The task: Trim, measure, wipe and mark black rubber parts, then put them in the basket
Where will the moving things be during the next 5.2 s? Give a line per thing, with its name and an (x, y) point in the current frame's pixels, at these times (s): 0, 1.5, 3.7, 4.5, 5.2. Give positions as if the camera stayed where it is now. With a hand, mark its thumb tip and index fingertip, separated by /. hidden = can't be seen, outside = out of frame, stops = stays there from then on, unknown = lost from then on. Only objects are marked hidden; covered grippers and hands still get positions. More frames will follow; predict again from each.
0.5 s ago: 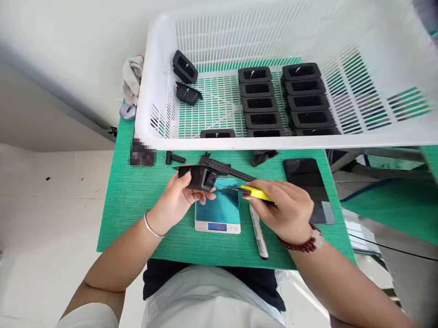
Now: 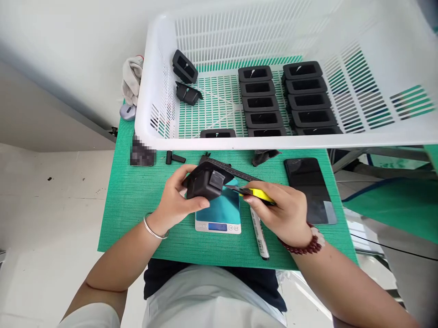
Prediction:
black rubber part: (205, 182) (214, 192) (182, 178) (165, 175) (195, 183)
yellow utility knife: (256, 194) (257, 195) (262, 171) stops
black caliper: (231, 170) (231, 170) (231, 170) (231, 160) (237, 186)
left hand: (206, 203)/(203, 173) (223, 213)/(219, 189) (171, 165)/(198, 182) (150, 163)/(173, 162) (175, 164)/(200, 163)

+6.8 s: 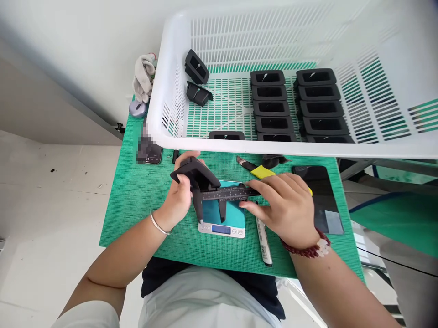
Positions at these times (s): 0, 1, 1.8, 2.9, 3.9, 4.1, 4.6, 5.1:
black rubber part: (196, 175) (215, 178) (212, 180) (218, 186) (212, 179) (214, 181) (206, 192) (216, 194)
black caliper: (228, 194) (235, 192) (258, 172) (269, 176) (273, 177) (275, 179) (260, 179) (263, 184)
left hand: (181, 173)/(199, 155) (189, 170)/(214, 161) (197, 202)/(202, 166) (213, 214)/(210, 168) (182, 168)/(217, 176) (188, 166)/(219, 180) (204, 171)/(211, 183) (214, 177)/(218, 188)
right hand: (238, 203)/(248, 187) (262, 196)/(256, 179) (260, 184)/(278, 181) (264, 184)/(282, 190) (267, 185)/(288, 189) (270, 188)/(292, 192) (264, 189)/(271, 180) (259, 192)/(282, 193)

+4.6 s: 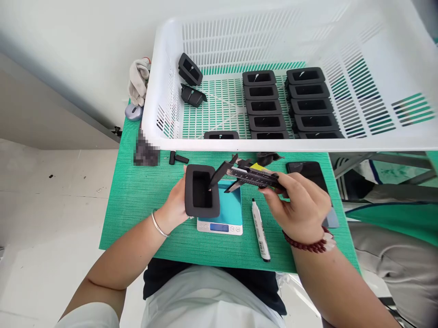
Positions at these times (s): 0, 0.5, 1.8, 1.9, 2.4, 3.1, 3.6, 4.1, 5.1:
black rubber part: (202, 190) (212, 193) (185, 180) (186, 180) (185, 178) (189, 182) (192, 188) (202, 184) (208, 183)
black caliper: (252, 176) (255, 181) (236, 174) (233, 169) (232, 167) (233, 173) stops
dark wiping cloth: (267, 159) (267, 159) (267, 159) (267, 159) (267, 159) (267, 159) (267, 158) (265, 177) (229, 184)
left hand: (199, 170)/(207, 182) (209, 176)/(214, 186) (169, 170)/(181, 169) (171, 170)/(182, 169) (173, 168)/(182, 172) (175, 168)/(188, 170) (193, 174)/(196, 175) (195, 173)/(196, 167) (207, 184)/(211, 174)
right hand: (257, 185)/(264, 176) (253, 189)/(275, 189) (244, 180)/(248, 172) (243, 176)/(244, 165) (240, 174)/(238, 167) (272, 174)/(267, 172) (267, 160)/(274, 155) (264, 173)/(271, 172) (227, 186)/(241, 195)

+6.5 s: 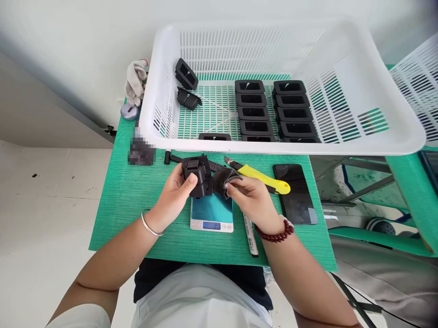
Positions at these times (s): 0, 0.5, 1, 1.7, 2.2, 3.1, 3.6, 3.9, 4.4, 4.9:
black rubber part: (197, 176) (205, 186) (206, 188) (196, 180) (202, 187) (204, 186) (207, 188) (204, 186) (209, 188) (211, 189)
dark wiping cloth: (225, 181) (225, 185) (226, 186) (220, 188) (223, 187) (225, 188) (227, 187) (231, 181) (231, 183) (238, 180)
left hand: (194, 172)/(200, 168) (211, 186)/(210, 175) (209, 185)/(210, 175) (193, 182)/(197, 170) (208, 191)/(206, 178) (207, 185)/(209, 176) (215, 189)/(209, 178) (205, 183)/(208, 176) (217, 194)/(213, 177) (221, 201)/(216, 182)
right hand: (223, 183)/(225, 195) (221, 187)/(222, 196) (221, 188)/(221, 198) (217, 191)/(217, 202) (218, 189)/(220, 199) (219, 190)/(218, 198) (225, 188)/(230, 202) (233, 185)/(229, 192) (227, 185)/(224, 196) (231, 184)/(229, 188)

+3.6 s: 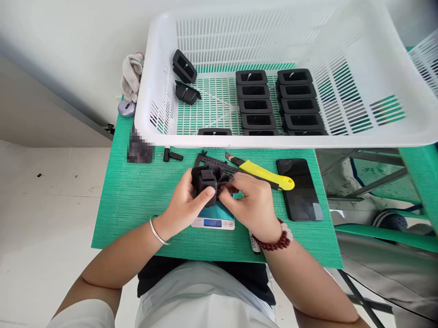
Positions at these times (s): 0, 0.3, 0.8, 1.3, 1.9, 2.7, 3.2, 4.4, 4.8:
black rubber part: (206, 185) (203, 183) (208, 185) (210, 187) (204, 193) (200, 194) (201, 198) (206, 189) (202, 173)
dark wiping cloth: (227, 184) (231, 178) (231, 179) (238, 176) (228, 188) (226, 190) (226, 190) (237, 177) (229, 182)
left hand: (214, 187)/(208, 175) (204, 180)/(207, 172) (216, 191)/(212, 174) (220, 199)/(215, 179) (219, 201)/(214, 188) (213, 198)/(205, 191) (217, 205)/(209, 197) (215, 200)/(199, 164) (198, 174)/(197, 163)
right hand: (225, 185)/(230, 199) (233, 182)/(229, 189) (226, 182)/(224, 193) (230, 181)/(229, 185) (227, 191)/(224, 199) (226, 195)/(227, 205) (226, 193)/(226, 202) (231, 182)/(225, 183) (224, 187)/(223, 194)

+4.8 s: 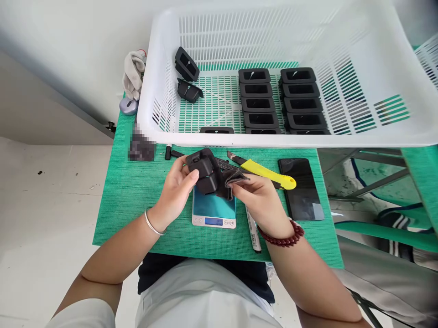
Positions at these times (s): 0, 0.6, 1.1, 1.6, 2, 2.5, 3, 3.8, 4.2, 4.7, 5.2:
black rubber part: (204, 171) (203, 179) (199, 179) (205, 184) (185, 168) (203, 184) (206, 184) (209, 186) (208, 189) (203, 198) (197, 191)
dark wiping cloth: (231, 180) (226, 184) (222, 186) (226, 184) (227, 178) (225, 181) (228, 182) (238, 173) (237, 182) (227, 188) (228, 185)
left hand: (201, 172)/(199, 162) (209, 184)/(201, 169) (205, 184)/(198, 167) (209, 192)/(203, 168) (174, 166)/(177, 152) (212, 189)/(202, 170) (213, 188)/(205, 170) (222, 201)/(209, 174) (216, 193)/(225, 171) (210, 189)/(220, 188) (194, 176)/(204, 178)
right hand: (226, 185)/(225, 192) (222, 187)/(218, 193) (220, 189)/(216, 196) (220, 189)/(214, 195) (225, 180)/(222, 188) (218, 184)/(219, 194) (227, 184)/(224, 194) (233, 175)/(231, 184) (229, 187)/(229, 192) (222, 194)/(220, 200) (225, 189)/(223, 195)

